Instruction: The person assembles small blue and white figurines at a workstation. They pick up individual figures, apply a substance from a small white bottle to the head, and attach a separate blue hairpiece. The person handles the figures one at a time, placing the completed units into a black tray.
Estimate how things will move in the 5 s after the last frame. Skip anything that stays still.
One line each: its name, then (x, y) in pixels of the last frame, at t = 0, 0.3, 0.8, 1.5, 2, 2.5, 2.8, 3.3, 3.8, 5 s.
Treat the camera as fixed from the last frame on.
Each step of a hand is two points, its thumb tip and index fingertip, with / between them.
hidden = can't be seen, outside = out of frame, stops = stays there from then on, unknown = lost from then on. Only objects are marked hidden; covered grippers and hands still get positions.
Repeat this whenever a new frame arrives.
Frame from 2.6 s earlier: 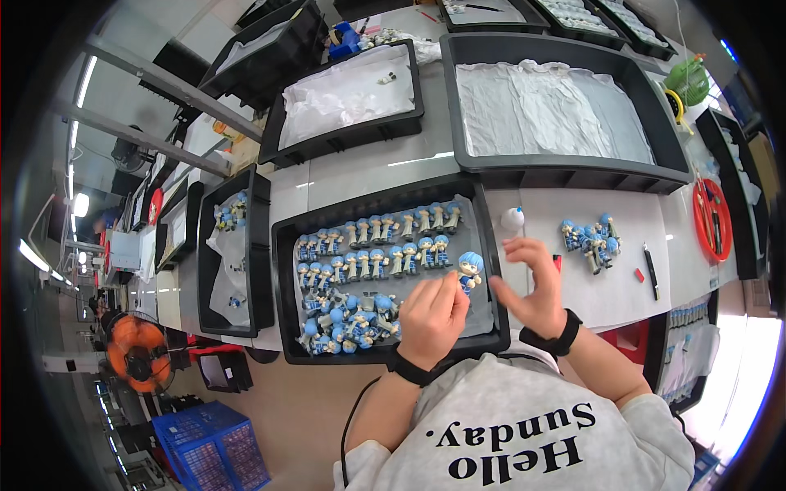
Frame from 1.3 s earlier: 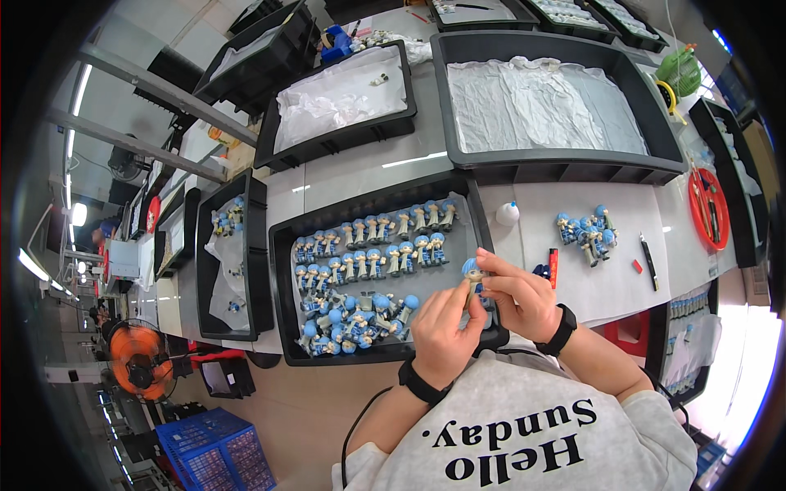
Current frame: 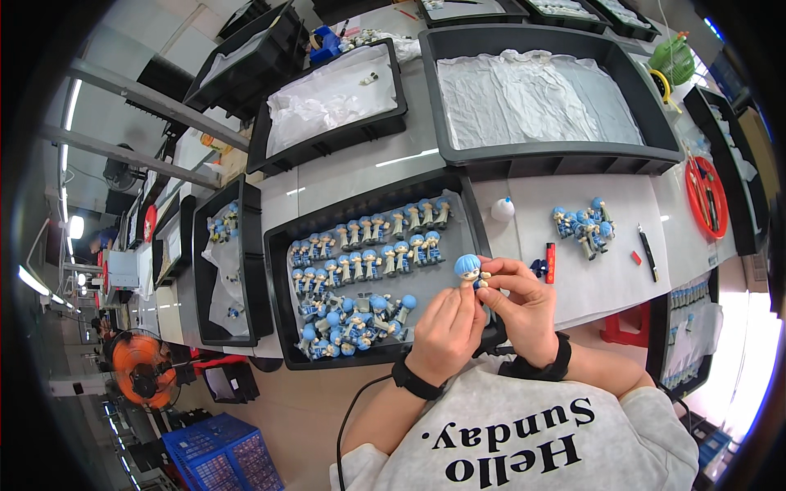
right hand: (480, 295)/(479, 283) (480, 296)/(479, 284) (481, 296)/(478, 284) (482, 294)/(479, 281) (482, 292)/(479, 277) (481, 291)/(479, 277) (481, 292)/(479, 279) (481, 294)/(479, 279) (481, 294)/(479, 279) (491, 280)/(498, 267)

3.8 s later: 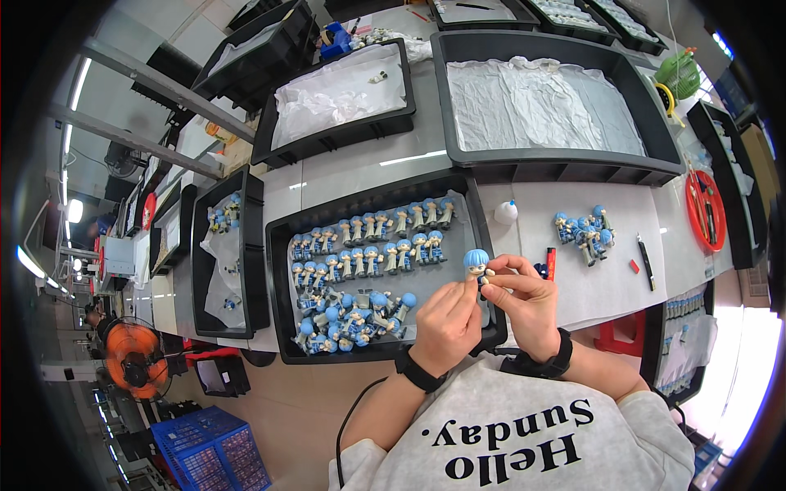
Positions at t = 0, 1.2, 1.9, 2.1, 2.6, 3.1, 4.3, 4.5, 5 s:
blue-haired figurine: (479, 269) (482, 262) (575, 231) (577, 232) (561, 255) stops
blue-haired figurine: hidden hidden hidden hidden (319, 301) (481, 263) (471, 279) stops
left hand: (469, 297)/(478, 275) (481, 286)/(476, 263) (471, 295)/(466, 276) (364, 290)/(355, 273) (316, 310)/(310, 298) (461, 292)/(459, 268) (460, 290)/(464, 282) stops
right hand: (483, 293)/(482, 279) (493, 280)/(501, 268) (579, 240)/(587, 230) (587, 247)/(591, 238) (582, 251)/(587, 239) (477, 284)/(470, 268) (472, 292)/(467, 264) (473, 297)/(468, 264) (501, 229)/(516, 191)

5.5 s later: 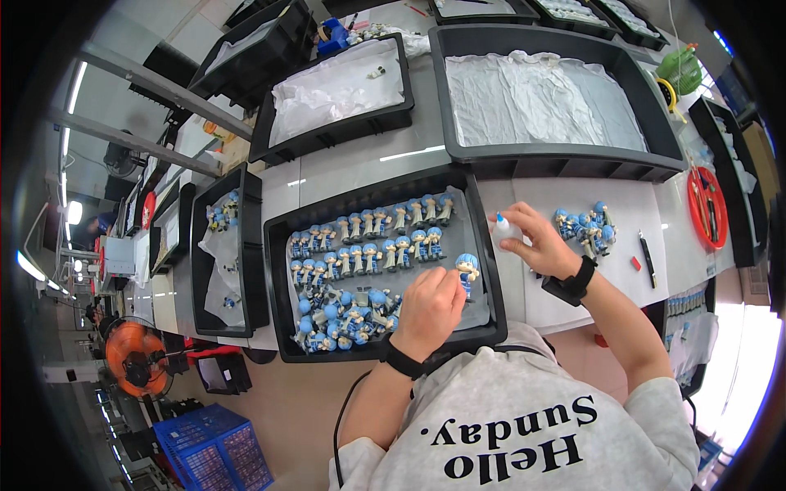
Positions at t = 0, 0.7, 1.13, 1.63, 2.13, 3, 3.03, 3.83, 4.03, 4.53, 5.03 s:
blue-haired figurine: (467, 273) (465, 273) (466, 274) (465, 273) (465, 272) (461, 265) (461, 264) (465, 255) (470, 256) (469, 256) (473, 264)
small white bottle with blue nozzle: (508, 231) (505, 261) (505, 262) (505, 263) (505, 262) (507, 209) stops
left hand: (457, 284)/(458, 283) (460, 287)/(455, 285) (459, 286)/(457, 284) (459, 286)/(456, 286) (458, 284)/(456, 284) (451, 281)/(456, 266) (451, 281)/(455, 266) (459, 274)/(457, 257) (467, 276)/(462, 257) (467, 279)/(464, 255) (468, 289)/(467, 264)
right hand: (506, 246)/(494, 219) (518, 270)/(502, 256) (522, 269)/(502, 257) (522, 270)/(504, 257) (520, 268)/(507, 257) (507, 214)/(511, 192) (510, 217)/(515, 193) (477, 284)/(465, 267) (482, 277)/(470, 266) (485, 267)/(467, 263) (487, 268)/(471, 266)

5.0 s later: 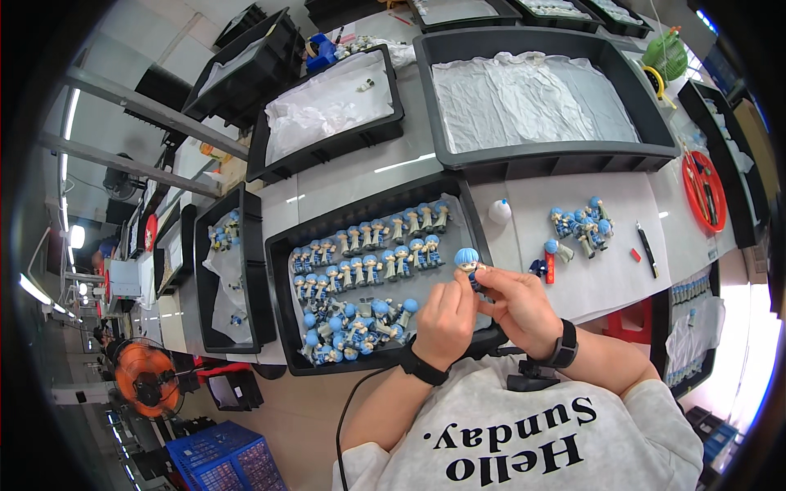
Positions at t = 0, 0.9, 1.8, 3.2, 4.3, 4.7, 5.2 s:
blue-haired figurine: (470, 269) (468, 275) (469, 275) (470, 272) (493, 251) (558, 222) (597, 224)
left hand: (468, 294)/(465, 270) (466, 301)/(463, 278) (468, 298)/(466, 278) (468, 293)/(466, 271) (493, 273)/(491, 254) (499, 294)/(502, 281) (429, 291)/(426, 278)
right hand: (483, 271)/(469, 271) (480, 270)/(468, 277) (485, 264)/(479, 274) (487, 272)/(482, 277) (501, 264)/(520, 264) (558, 238)/(569, 239) (595, 230)/(600, 218)

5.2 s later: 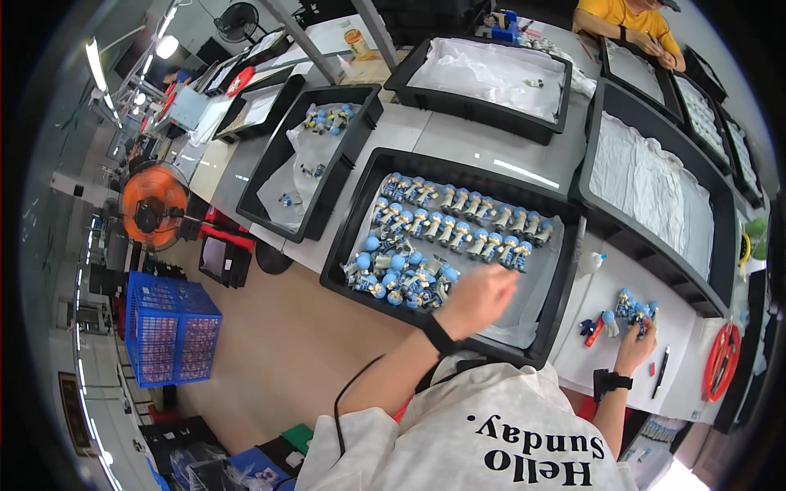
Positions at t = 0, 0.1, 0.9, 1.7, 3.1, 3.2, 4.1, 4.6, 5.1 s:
blue-haired figurine: hidden hidden (476, 241) (555, 292) (554, 297) stops
small white bottle with blue nozzle: (591, 261) (591, 261) (591, 261) (591, 261) (602, 276) (604, 293) (601, 307) stops
left hand: (508, 287)/(512, 274) (437, 248)/(439, 234) (462, 265)/(462, 247) (545, 301)/(549, 292) (540, 301)/(540, 300) (541, 302)/(540, 301) (544, 305)/(537, 306) (539, 311)/(536, 306) (539, 310)/(536, 307)
right hand: (638, 327)/(647, 320) (644, 327)/(656, 321) (588, 302)/(584, 288) (550, 306)/(553, 285) (591, 287)/(597, 264) (593, 304)/(597, 277) (596, 320)/(597, 301) (598, 320)/(598, 302) (604, 324)/(598, 303)

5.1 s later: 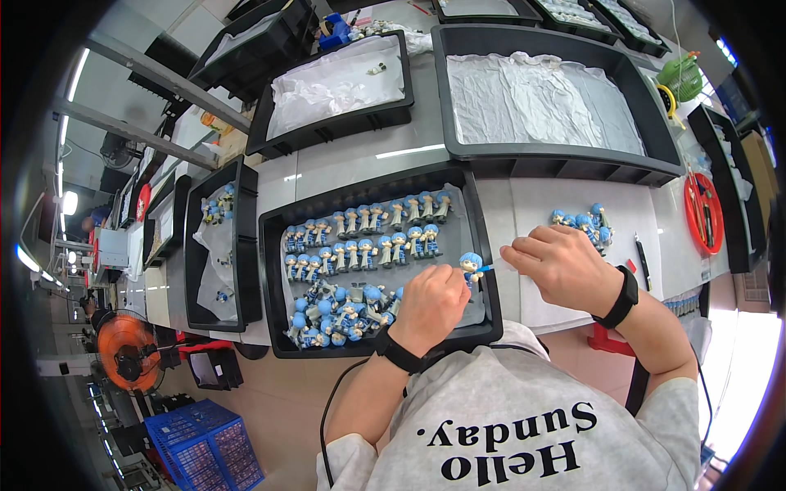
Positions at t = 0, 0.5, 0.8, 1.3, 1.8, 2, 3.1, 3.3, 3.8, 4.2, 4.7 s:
blue-haired figurine: (470, 271) (470, 271) (467, 268) (464, 260) (472, 249) (475, 247) (475, 252) stops
small white bottle with blue nozzle: (513, 261) (513, 263) (522, 241) (504, 208) stops
left hand: (462, 289)/(457, 288) (464, 288)/(456, 288) (459, 280)/(453, 286) (454, 276)/(453, 264) (460, 266)/(462, 251) (466, 264)/(466, 249) (467, 272)/(467, 250) stops
right hand: (535, 268)/(515, 253) (530, 271)/(514, 254) (527, 254)/(517, 229) (498, 216)/(500, 199) (493, 272)/(497, 262) (482, 272)/(479, 271) (490, 266)/(480, 267) stops

